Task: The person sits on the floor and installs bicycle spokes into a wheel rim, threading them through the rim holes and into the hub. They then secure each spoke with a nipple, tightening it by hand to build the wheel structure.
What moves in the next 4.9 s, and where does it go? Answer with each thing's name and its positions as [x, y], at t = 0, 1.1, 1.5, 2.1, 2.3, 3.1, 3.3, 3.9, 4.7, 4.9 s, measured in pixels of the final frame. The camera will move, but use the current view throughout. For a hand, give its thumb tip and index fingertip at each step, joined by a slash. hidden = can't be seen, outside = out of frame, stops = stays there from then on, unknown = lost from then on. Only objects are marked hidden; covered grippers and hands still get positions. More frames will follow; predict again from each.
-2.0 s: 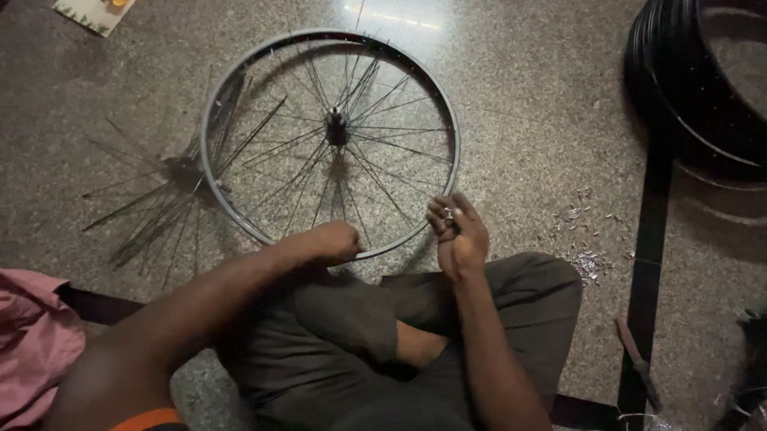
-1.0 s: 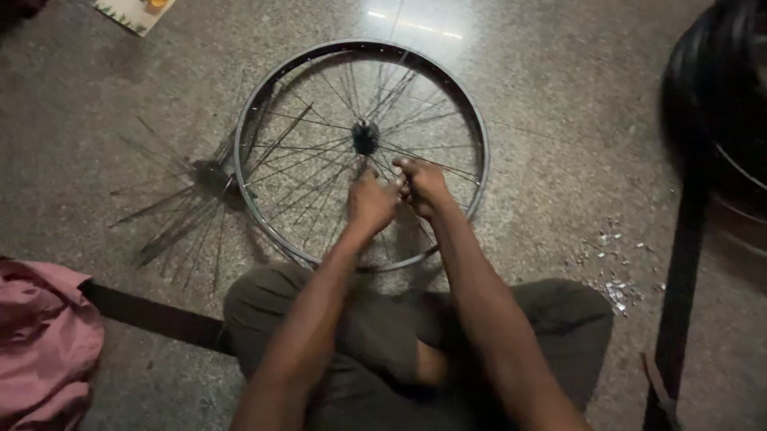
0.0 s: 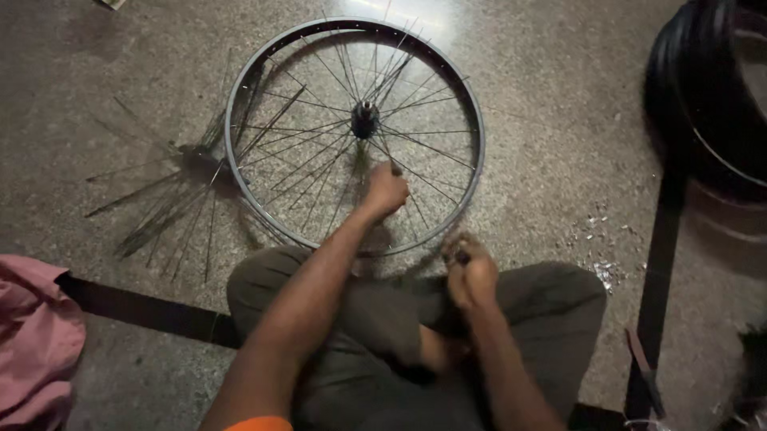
left hand: [400, 179]/[400, 173] [426, 218]/[419, 213] [425, 215]/[418, 214] [424, 214]/[417, 212] [421, 220]/[411, 211] [433, 223]/[419, 226] [434, 222]/[427, 222] [434, 223]/[425, 220] [436, 220]/[421, 226] [430, 223]/[420, 222]
right hand: [465, 243]/[458, 235] [439, 245]/[439, 237] [434, 237]/[438, 232] [428, 235]/[441, 232] [425, 235]/[434, 234] [432, 238]/[439, 232] stops

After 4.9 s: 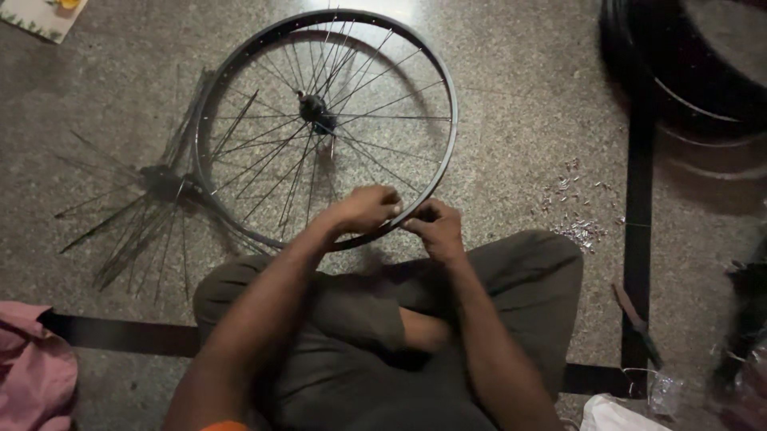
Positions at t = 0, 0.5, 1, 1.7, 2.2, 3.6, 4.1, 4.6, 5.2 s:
left hand: [401, 208]/[393, 209] [408, 208]/[391, 215] [374, 228]/[368, 227] [407, 201]/[404, 197] [403, 190]/[398, 193] [410, 214]/[405, 228] [412, 209]/[406, 222] [409, 203]/[404, 218] [407, 208]/[401, 217]
right hand: [407, 223]/[410, 216] [407, 225]/[410, 219] [450, 213]/[455, 204] [436, 211]/[443, 212] [414, 214]/[419, 209] [411, 225]/[417, 222] [412, 227]/[414, 227] [408, 223]/[410, 217] [406, 221]/[410, 215]

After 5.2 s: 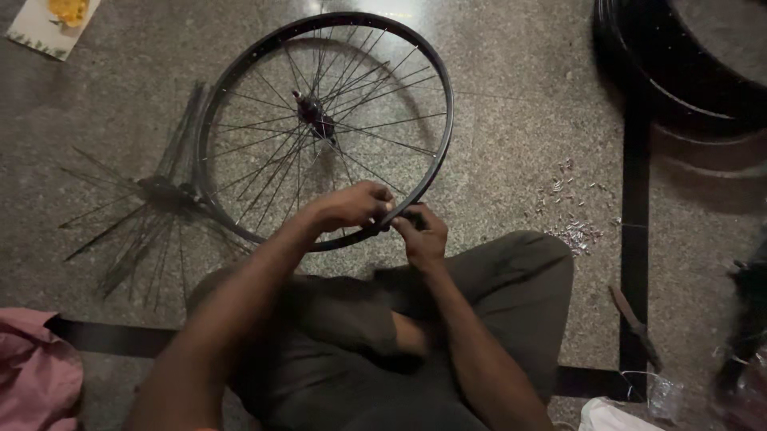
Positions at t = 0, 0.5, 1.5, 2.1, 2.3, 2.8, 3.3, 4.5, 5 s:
left hand: [395, 208]/[390, 217] [396, 201]/[385, 210] [392, 210]/[372, 230] [364, 160]/[363, 179] [361, 135]/[357, 131] [347, 123]/[353, 125] [370, 211]/[359, 204] [385, 200]/[374, 201] [385, 209]/[383, 210]
right hand: [395, 221]/[399, 215] [395, 220]/[397, 215] [404, 223]/[407, 223] [454, 193]/[450, 187] [459, 193]/[454, 193] [439, 197]/[438, 199] [428, 202]/[428, 204] [387, 225]/[391, 221] [393, 222]/[402, 220]

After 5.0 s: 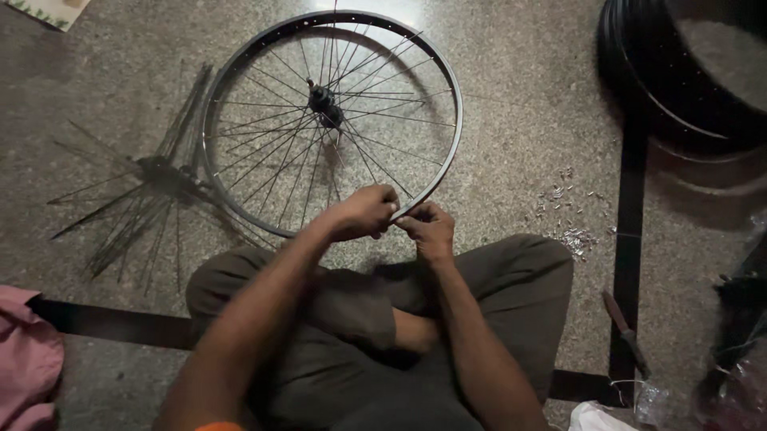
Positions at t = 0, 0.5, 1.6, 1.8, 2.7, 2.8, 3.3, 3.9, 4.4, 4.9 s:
spoked bicycle wheel: [331, 125] [328, 122] [331, 122] [335, 124] [344, 134] [343, 135] [339, 130] [328, 124] [322, 126] [339, 132]
left hand: [393, 208]/[391, 209] [396, 205]/[386, 214] [401, 205]/[384, 219] [401, 208]/[386, 218] [393, 217]/[389, 207] [395, 224]/[390, 216] [401, 209]/[399, 206] [405, 198]/[401, 211] [404, 197]/[398, 209] [405, 219]/[398, 229]
right hand: [400, 221]/[409, 220] [400, 221]/[408, 220] [451, 209]/[447, 204] [452, 207]/[453, 200] [433, 206]/[437, 206] [431, 207]/[436, 206] [420, 206]/[422, 204] [416, 215]/[420, 209] [403, 215]/[409, 212] [405, 235]/[413, 228]

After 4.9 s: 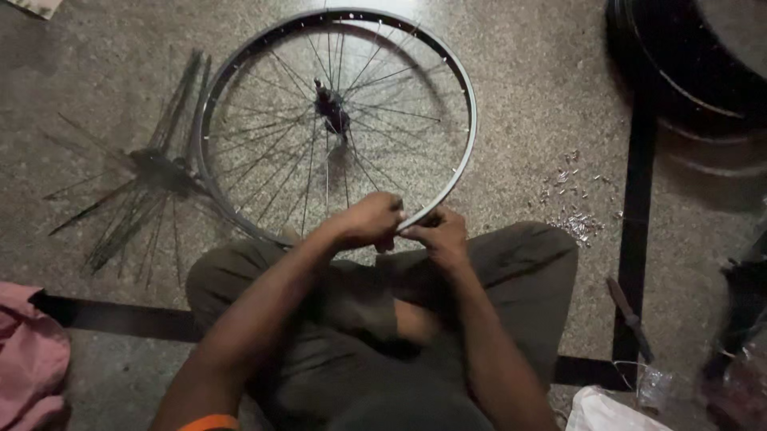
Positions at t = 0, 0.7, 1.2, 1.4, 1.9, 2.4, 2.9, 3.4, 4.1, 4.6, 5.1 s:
spoked bicycle wheel: [337, 127] [339, 122] [337, 119] [338, 120] [339, 118] [337, 116] [330, 125] [349, 123] [322, 121] [321, 118] [316, 117]
left hand: [406, 217]/[400, 227] [410, 200]/[401, 214] [408, 204]/[401, 211] [410, 201]/[398, 211] [401, 204]/[396, 209] [402, 203]/[393, 210] [403, 205]/[387, 225] [363, 230]/[360, 228] [337, 137]/[346, 145] [341, 135]/[346, 140] [331, 121]/[342, 136]
right hand: [407, 232]/[415, 225] [403, 219]/[413, 214] [408, 219]/[416, 216] [408, 220]/[413, 216] [407, 219]/[411, 213] [406, 218]/[411, 214] [404, 225]/[408, 221] [398, 138]/[403, 120] [342, 107]/[350, 107] [358, 90]/[357, 86] [361, 139]/[377, 152]

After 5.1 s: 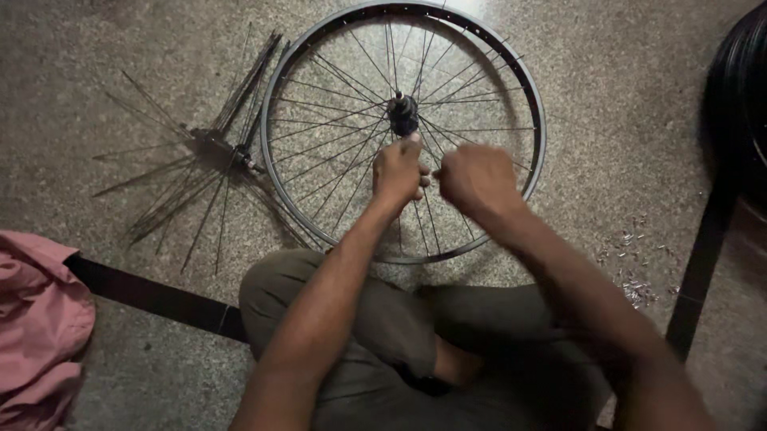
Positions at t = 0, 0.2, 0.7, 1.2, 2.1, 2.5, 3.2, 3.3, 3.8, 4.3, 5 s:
spoked bicycle wheel: [403, 132] [408, 134] [403, 134] [401, 131] [426, 154] [435, 146] [428, 136] stops
left hand: [417, 139]/[422, 154] [423, 156]/[419, 148] [412, 151]/[408, 146] [444, 175]/[436, 172] [470, 263]/[463, 254] [490, 241]/[478, 229] [488, 222]/[479, 220] [486, 223]/[477, 224] stops
right hand: [448, 165]/[462, 181] [443, 163]/[456, 170] [445, 179]/[461, 182] [447, 240]/[449, 238] [540, 236]/[541, 220] [545, 248]/[538, 228] [495, 266]/[494, 256] [489, 266]/[490, 256] [498, 260]/[500, 252] [487, 258]/[493, 255] [484, 260]/[492, 260]

